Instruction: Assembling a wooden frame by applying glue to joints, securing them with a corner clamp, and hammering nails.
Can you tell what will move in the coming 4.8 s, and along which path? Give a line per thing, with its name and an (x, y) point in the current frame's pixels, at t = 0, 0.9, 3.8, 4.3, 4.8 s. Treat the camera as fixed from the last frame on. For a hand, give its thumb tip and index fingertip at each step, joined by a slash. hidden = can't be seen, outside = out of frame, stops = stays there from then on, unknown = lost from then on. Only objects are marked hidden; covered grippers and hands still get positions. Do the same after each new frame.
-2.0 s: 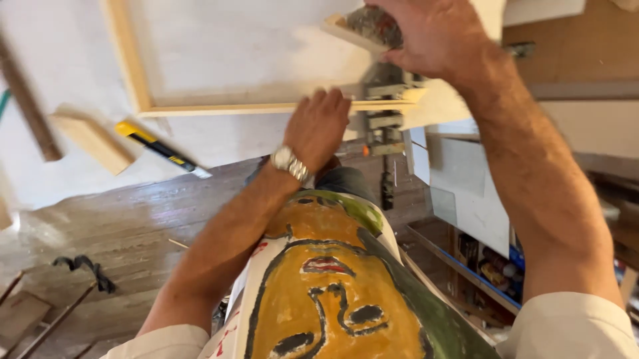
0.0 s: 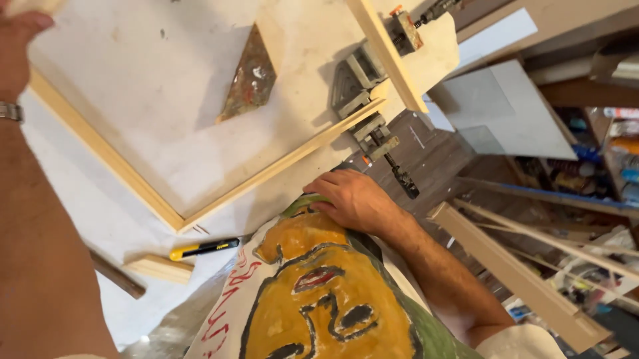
L-shaped wooden frame half: (379, 42) hidden (352, 36) stops
right hand: (312, 206)/(307, 191) (326, 193)/(323, 181) unknown

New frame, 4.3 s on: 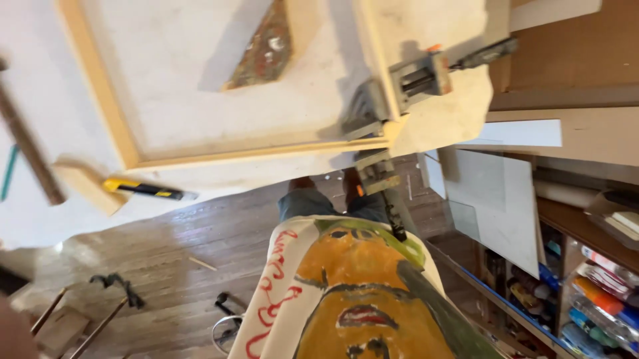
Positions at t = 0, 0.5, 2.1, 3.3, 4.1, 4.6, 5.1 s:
L-shaped wooden frame half: (250, 154) (250, 154) (183, 110) (175, 109) stops
L-shaped wooden frame half: (371, 45) (371, 45) (356, 31) (361, 44) (363, 42) (363, 39) (369, 34)
paint-stained triangular block: (266, 52) (266, 52) (266, 52) (290, 53) (335, 59) (342, 62) (338, 69)

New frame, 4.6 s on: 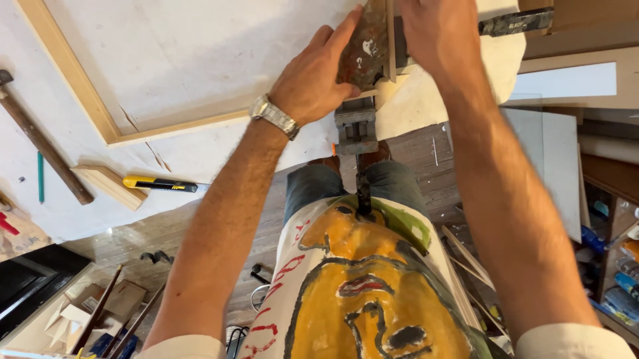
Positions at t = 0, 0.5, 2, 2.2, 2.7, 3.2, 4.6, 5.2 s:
L-shaped wooden frame half: (390, 22) (397, 11) stops
paint-stained triangular block: (366, 50) (363, 57) (377, 41) (377, 41) (366, 54) stops
short mitered wood block: (110, 186) (110, 186) (110, 186) (110, 186) (110, 186) (110, 186) (325, 196) (348, 170)
gray metal corner clamp: (363, 102) (363, 102) (383, 93) (382, 91) (374, 84) (390, 76) stops
left hand: (360, 93)/(357, 7) (235, 74)/(227, 103) (388, 82)/outside (387, 79)/(364, 10) (329, 45)/(330, 31) (57, 180)/(61, 163) (318, 214)/(310, 188) (329, 155)/(328, 156)
right hand: outside (406, 179)/(406, 172) (359, 191)/(378, 186) (382, 184)/(365, 195) (378, 186)/(371, 174) (458, 183)/(443, 173) (357, 162)/(338, 176) (378, 159)/(386, 139)

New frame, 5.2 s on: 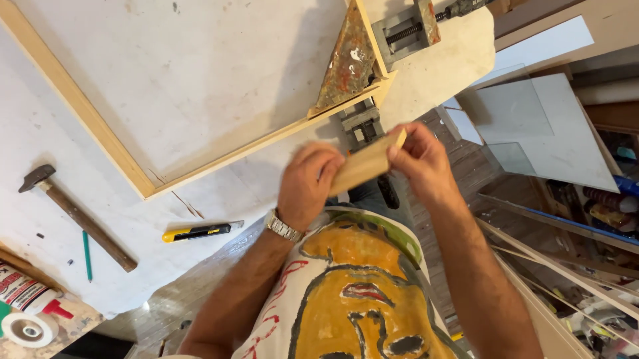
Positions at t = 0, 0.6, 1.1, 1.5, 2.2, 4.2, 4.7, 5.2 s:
L-shaped wooden frame half: (365, 20) (365, 20) (365, 20) (365, 20) (365, 20) hidden hidden (380, 66)
paint-stained triangular block: (346, 66) (346, 66) (346, 66) (356, 47) (358, 45) (359, 71) stops
short mitered wood block: (363, 165) (368, 101) (379, 99) stops
gray metal corner clamp: (371, 80) (371, 80) (371, 80) (371, 77) (373, 73) (383, 79) stops
left hand: (343, 156)/(341, 159) (349, 115)/(338, 113) (372, 85)/(326, 39) (378, 71)/(341, 35) (379, 70)/(340, 45) unknown
right hand: (387, 150)/(389, 132) (388, 85)/(402, 83) (385, 193)/(403, 171) (383, 194)/(396, 183) (396, 173)/(380, 179) outside (468, 3)/outside outside

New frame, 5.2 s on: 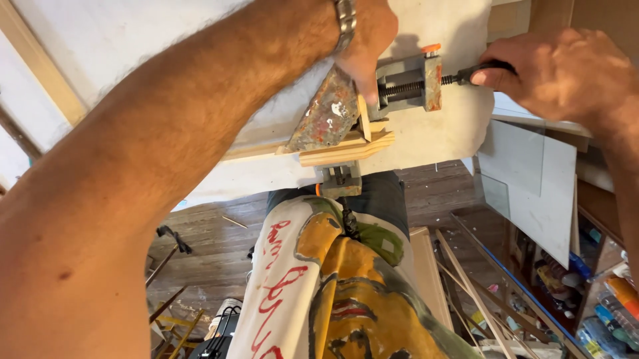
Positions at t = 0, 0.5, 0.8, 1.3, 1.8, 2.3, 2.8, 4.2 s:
L-shaped wooden frame half: (245, 153) (245, 153) (245, 153) (225, 166) (224, 167) (231, 164) (235, 162) (242, 158)
L-shaped wooden frame half: (362, 110) (366, 122) (368, 115) (359, 64) stops
short mitered wood block: (345, 152) (345, 152) (345, 152) (345, 152) (345, 152) (345, 152) (328, 152) (325, 150)
left hand: (368, 114)/(348, 60) (360, 122)/(357, 62) (362, 114)/(371, 52) (216, 171)/(227, 153) (215, 171)/(227, 155) (220, 171)/(230, 154) stops
right hand: (477, 75)/(489, 64) (462, 52)/(491, 75) (464, 56)/(495, 50) (361, 219)/(342, 216) (348, 205)/(356, 212) (335, 213)/(371, 204) (317, 167)/(348, 159) (331, 214)/(346, 224)

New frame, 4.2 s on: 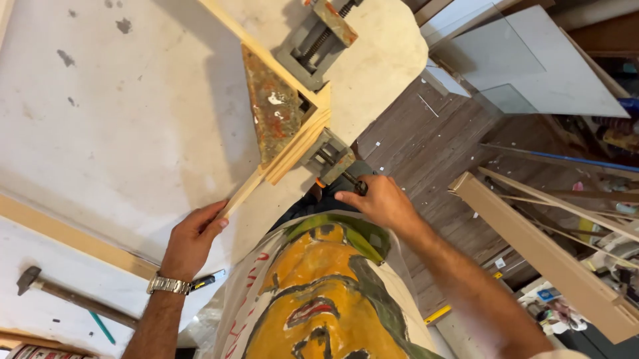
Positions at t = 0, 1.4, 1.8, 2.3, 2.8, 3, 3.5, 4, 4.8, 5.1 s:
L-shaped wooden frame half: (236, 199) (234, 205) (214, 214) stops
wooden-handled hammer: (78, 300) (78, 300) (78, 300) (78, 300) (78, 300) (78, 300) (62, 287) (103, 262) (346, 150) (389, 133)
gray metal corner clamp: (308, 95) (308, 138) stops
small dark V-nail: (89, 334) (89, 334) (89, 334) (89, 334) (89, 334) (103, 342) outside (131, 343) (322, 253) (360, 236)
left hand: (225, 220)/(225, 202) (225, 221)/(227, 203) (200, 237)/(182, 219) (116, 353)/(113, 351) (86, 338)/(80, 339) (86, 335)/(86, 336) outside (133, 347)/(122, 348) (317, 278)/(313, 267) (361, 257)/(355, 246)
right hand: (338, 198)/(359, 199) (326, 110)/(323, 95) (342, 153)/(357, 168) (214, 274)/(211, 270) (194, 320)/(220, 301) (158, 330)/(187, 312) (105, 328)/(100, 321) (117, 328)/(109, 323) (330, 245)/(329, 238) (368, 224)/(364, 220)

